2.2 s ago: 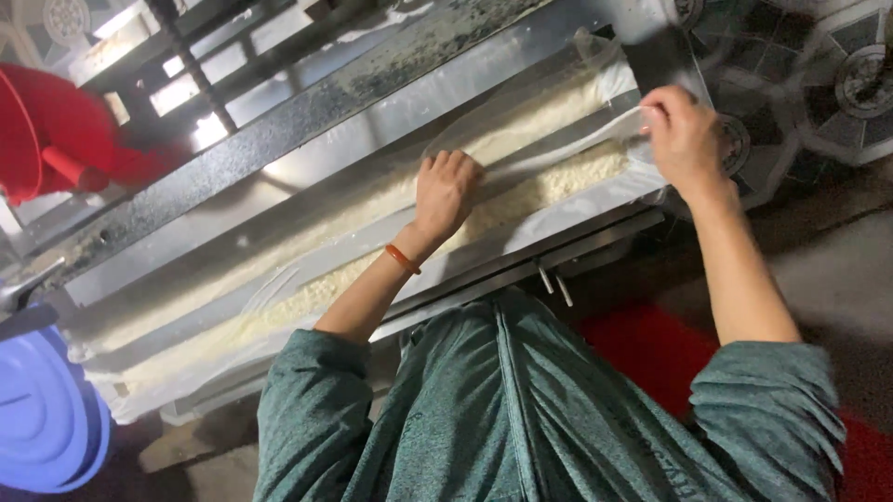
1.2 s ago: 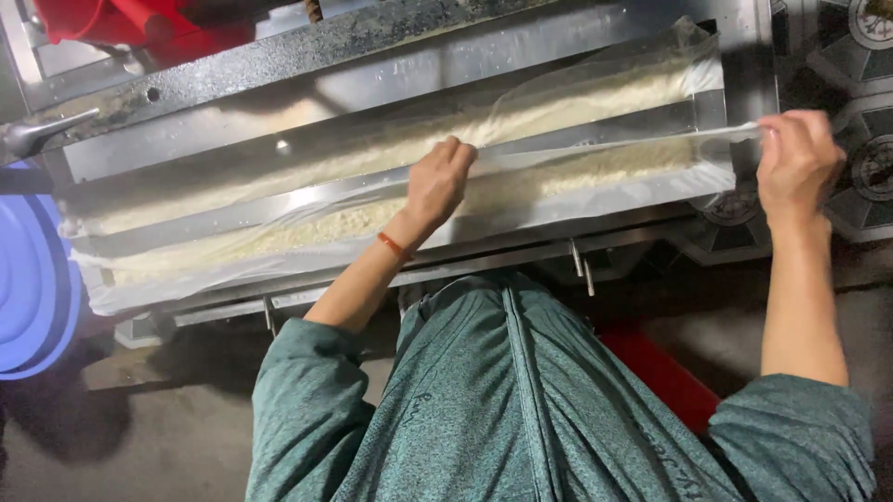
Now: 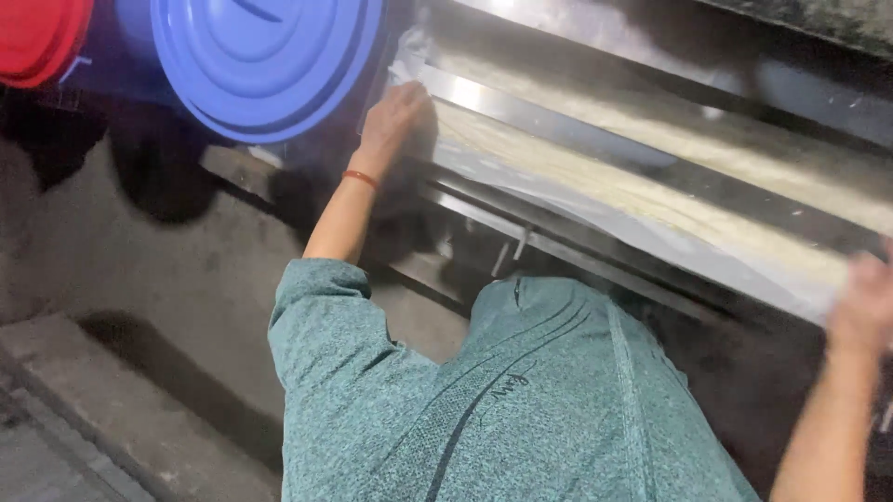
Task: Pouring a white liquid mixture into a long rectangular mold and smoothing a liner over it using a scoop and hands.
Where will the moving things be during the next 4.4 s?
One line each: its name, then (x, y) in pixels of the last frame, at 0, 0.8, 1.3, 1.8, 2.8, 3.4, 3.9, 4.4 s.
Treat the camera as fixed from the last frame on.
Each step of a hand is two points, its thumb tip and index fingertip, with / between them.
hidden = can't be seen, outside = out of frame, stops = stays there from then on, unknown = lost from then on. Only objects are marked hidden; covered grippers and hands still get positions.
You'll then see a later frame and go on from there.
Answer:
white mesh cloth liner: (614, 202) (657, 206) (676, 227) (597, 198) (622, 195) (731, 241) (747, 273) (788, 289)
left hand: (412, 113)/(423, 100) (388, 85)/(384, 90) (357, 119)/(356, 123) (363, 99)/(355, 93) (374, 133)/(370, 118) (355, 115)/(354, 113) (376, 81)/(377, 80) (351, 95)/(346, 94)
right hand: (814, 260)/(831, 234) (626, 175)/(632, 185) (750, 288)/(746, 273) (756, 309)/(810, 295) (517, 194)/(519, 176) (771, 259)/(767, 270) outside outside

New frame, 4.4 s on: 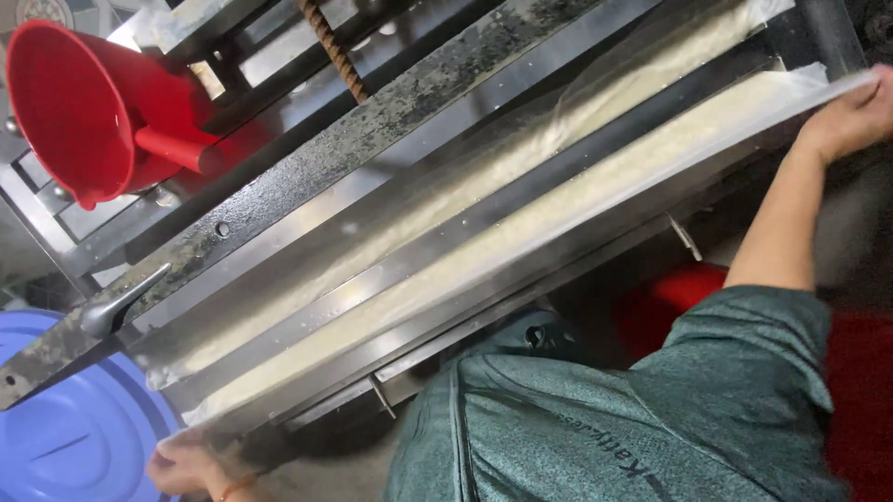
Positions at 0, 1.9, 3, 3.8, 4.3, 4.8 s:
white mesh cloth liner: (516, 240) (317, 369) stops
white mesh cloth liner: (467, 181) (330, 260) (384, 262) (431, 219) (435, 236) (381, 256)
left hand: (156, 443)/(157, 441) (147, 369)/(141, 369) (231, 403)/(205, 398) (283, 348)/(280, 345) (299, 370)/(288, 360) (159, 393)/(158, 393)

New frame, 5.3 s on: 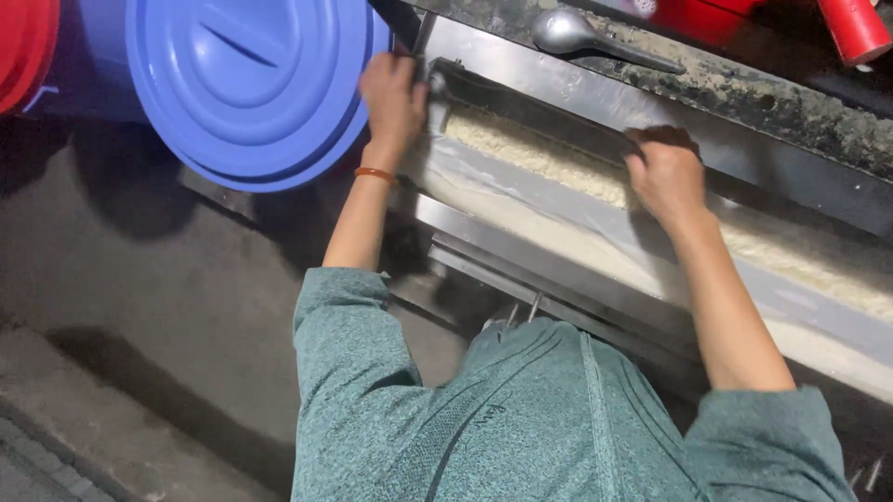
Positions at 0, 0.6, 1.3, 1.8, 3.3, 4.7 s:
white mesh cloth liner: (656, 223) (663, 217) (725, 236) (779, 263) (802, 290) (813, 284)
left hand: (420, 91)/(413, 80) (452, 110)/(474, 106) (455, 95)/(457, 90) (630, 208)/(648, 192) outside outside
right hand: (630, 156)/(636, 155) (598, 172)/(579, 154) (689, 182)/(686, 177) (687, 216)/(689, 216) outside outside

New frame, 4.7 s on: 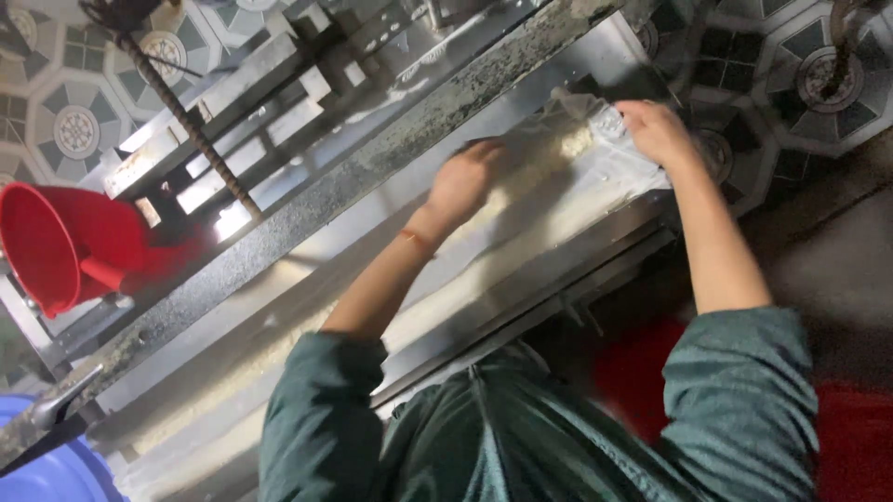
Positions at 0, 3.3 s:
white mesh cloth liner: (391, 272) (329, 312)
left hand: (485, 171)/(503, 151) (152, 415)/(142, 411)
right hand: (629, 116)/(618, 104) (436, 200)/(430, 196)

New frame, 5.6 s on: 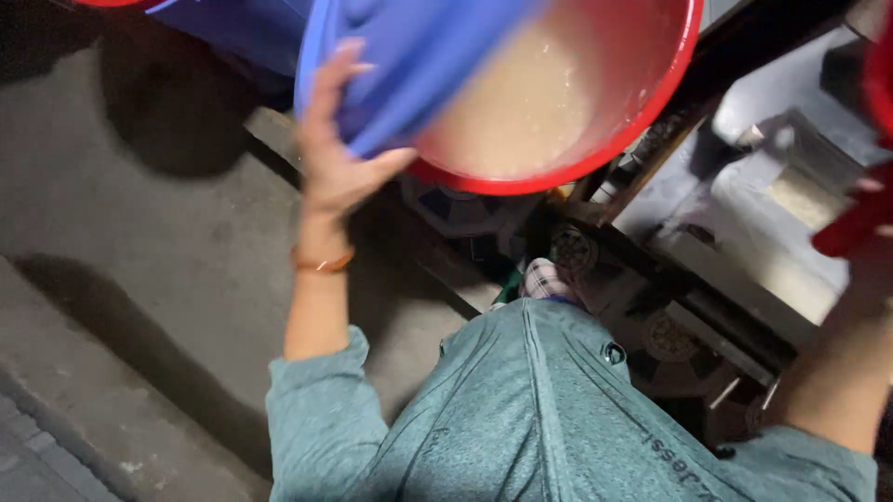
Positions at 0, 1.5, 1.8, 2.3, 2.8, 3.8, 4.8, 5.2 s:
red plastic scoop: (872, 139) (477, 146) (501, 122) (648, 170) (875, 293) outside outside outside
round blue bucket lid: (398, 59) (327, 214) (324, 181) (453, 64) (525, 19) (503, 24) stops
left hand: (429, 161)/(369, 67) (336, 313)/(312, 319) (330, 278)/(295, 274) (456, 204)/(417, 151) (559, 187)/(565, 147) (493, 207)/(512, 150) (711, 233)/(747, 189) (723, 255)/(751, 216)
right hand: (853, 170)/(845, 150) (534, 158)/(536, 151) (537, 125)/(542, 106) (687, 242)/(688, 218) (822, 377)/(851, 362) (859, 359)/outside outside outside

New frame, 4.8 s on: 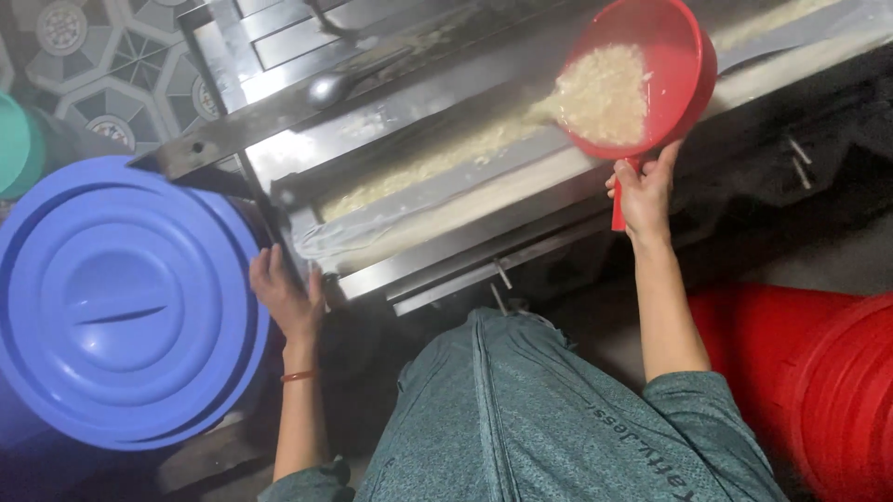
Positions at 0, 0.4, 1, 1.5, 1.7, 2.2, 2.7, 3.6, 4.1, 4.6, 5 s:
red plastic scoop: (635, 81) (710, 52) (831, 9) outside outside (868, 6) (820, 23) (567, 92) (370, 179) (336, 180) (166, 309)
left hand: (317, 271)/(275, 250) (343, 268)/(308, 248) (353, 250)/(322, 237) (367, 221)/(343, 202) (359, 226)/(339, 204) (363, 227)/(344, 209) (360, 234)/(338, 219) (338, 249)/(314, 227) (346, 250)/(318, 227) (305, 295)/(284, 280) (341, 314)/(336, 308)
right hand: (623, 163)/(681, 135) (683, 131)/(749, 104) (792, 77)/(883, 43) (861, 60)/outside (883, 57)/outside (854, 61)/outside (802, 82)/(887, 49) (570, 189)/(628, 142) (393, 261)/(415, 207) (382, 266)/(387, 211) (231, 338)/(217, 277)

